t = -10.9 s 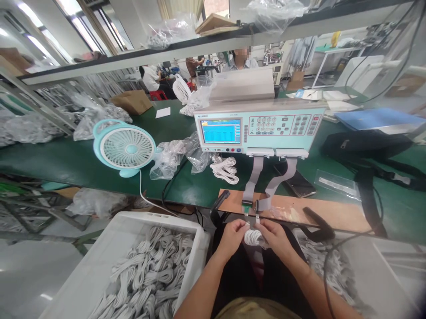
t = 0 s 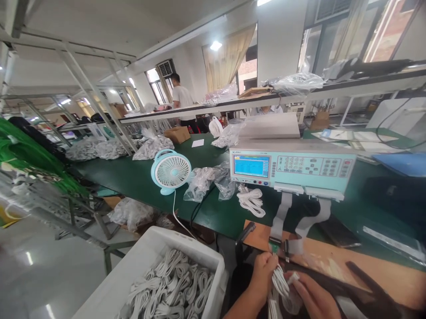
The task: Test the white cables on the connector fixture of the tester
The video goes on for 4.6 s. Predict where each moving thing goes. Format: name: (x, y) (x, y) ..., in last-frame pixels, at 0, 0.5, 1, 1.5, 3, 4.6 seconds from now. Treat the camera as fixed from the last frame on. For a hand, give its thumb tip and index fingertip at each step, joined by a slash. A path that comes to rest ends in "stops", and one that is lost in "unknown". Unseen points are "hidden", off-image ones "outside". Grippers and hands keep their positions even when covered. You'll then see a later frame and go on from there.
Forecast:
coiled white cable: (274, 307) (274, 312) (274, 312) (270, 303) (282, 308) (298, 310)
left hand: (278, 252)/(278, 264) (279, 253)/(280, 267) (278, 253)/(280, 266) (275, 251)/(277, 267) (290, 265)/(289, 283) (290, 288)/(286, 290)
right hand: (291, 281)/(288, 276) (285, 263)/(289, 272) (285, 262)/(287, 271) (286, 259)/(290, 276) outside unknown

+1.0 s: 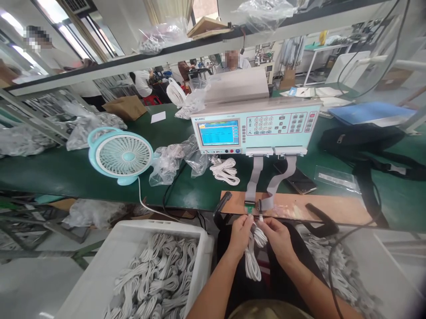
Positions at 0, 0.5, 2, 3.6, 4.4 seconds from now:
coiled white cable: (252, 263) (248, 257) (258, 256) (271, 254) (265, 236)
left hand: (253, 215)/(255, 225) (250, 214)/(253, 226) (263, 222)/(263, 235) (264, 240)/(261, 242) (252, 223)/(255, 233)
right hand: (259, 221)/(261, 227) (260, 219)/(264, 231) (334, 261)/(336, 261) unknown

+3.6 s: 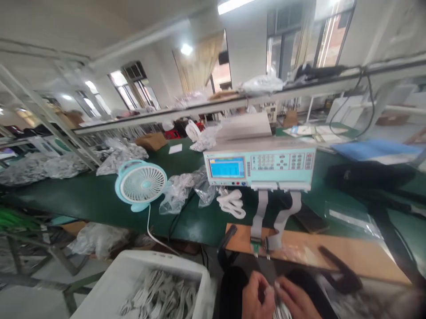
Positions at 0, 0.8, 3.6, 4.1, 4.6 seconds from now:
coiled white cable: (281, 309) (273, 282) hidden hidden outside
left hand: (272, 288)/(269, 291) (258, 263)/(262, 277) unknown

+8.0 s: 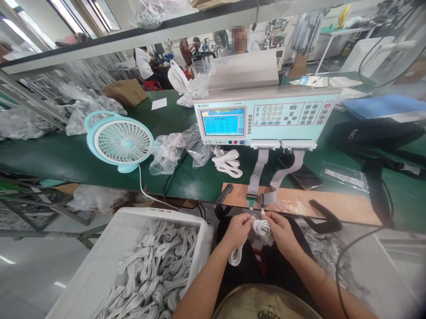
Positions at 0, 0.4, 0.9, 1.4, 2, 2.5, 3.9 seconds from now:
coiled white cable: (262, 230) (260, 229) (260, 229) (260, 230) (260, 229) (295, 246) hidden
coiled white cable: (236, 254) (242, 251) (245, 250) (248, 254) (247, 248) (259, 262) (267, 257)
left hand: (255, 219)/(255, 228) (251, 215)/(254, 221) (252, 214)/(254, 222) (253, 210)/(255, 219) (252, 208)/(251, 219) (255, 217)/(262, 224) (262, 228)/(264, 233)
right hand: (263, 215)/(261, 219) (261, 214)/(260, 216) (261, 216)/(260, 216) (260, 217)/(259, 216) (261, 218)/(260, 216) (295, 229)/(296, 238) (270, 245)/(269, 251)

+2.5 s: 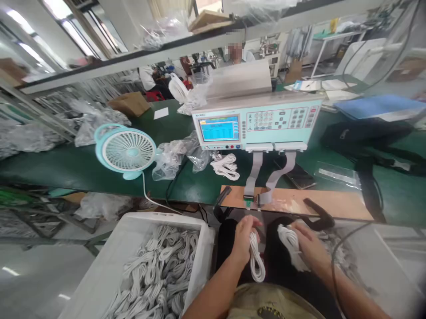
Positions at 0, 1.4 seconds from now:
left hand: (252, 216)/(259, 223) (258, 226)/(261, 231)
right hand: (290, 227)/(292, 236) (265, 242)/(265, 247)

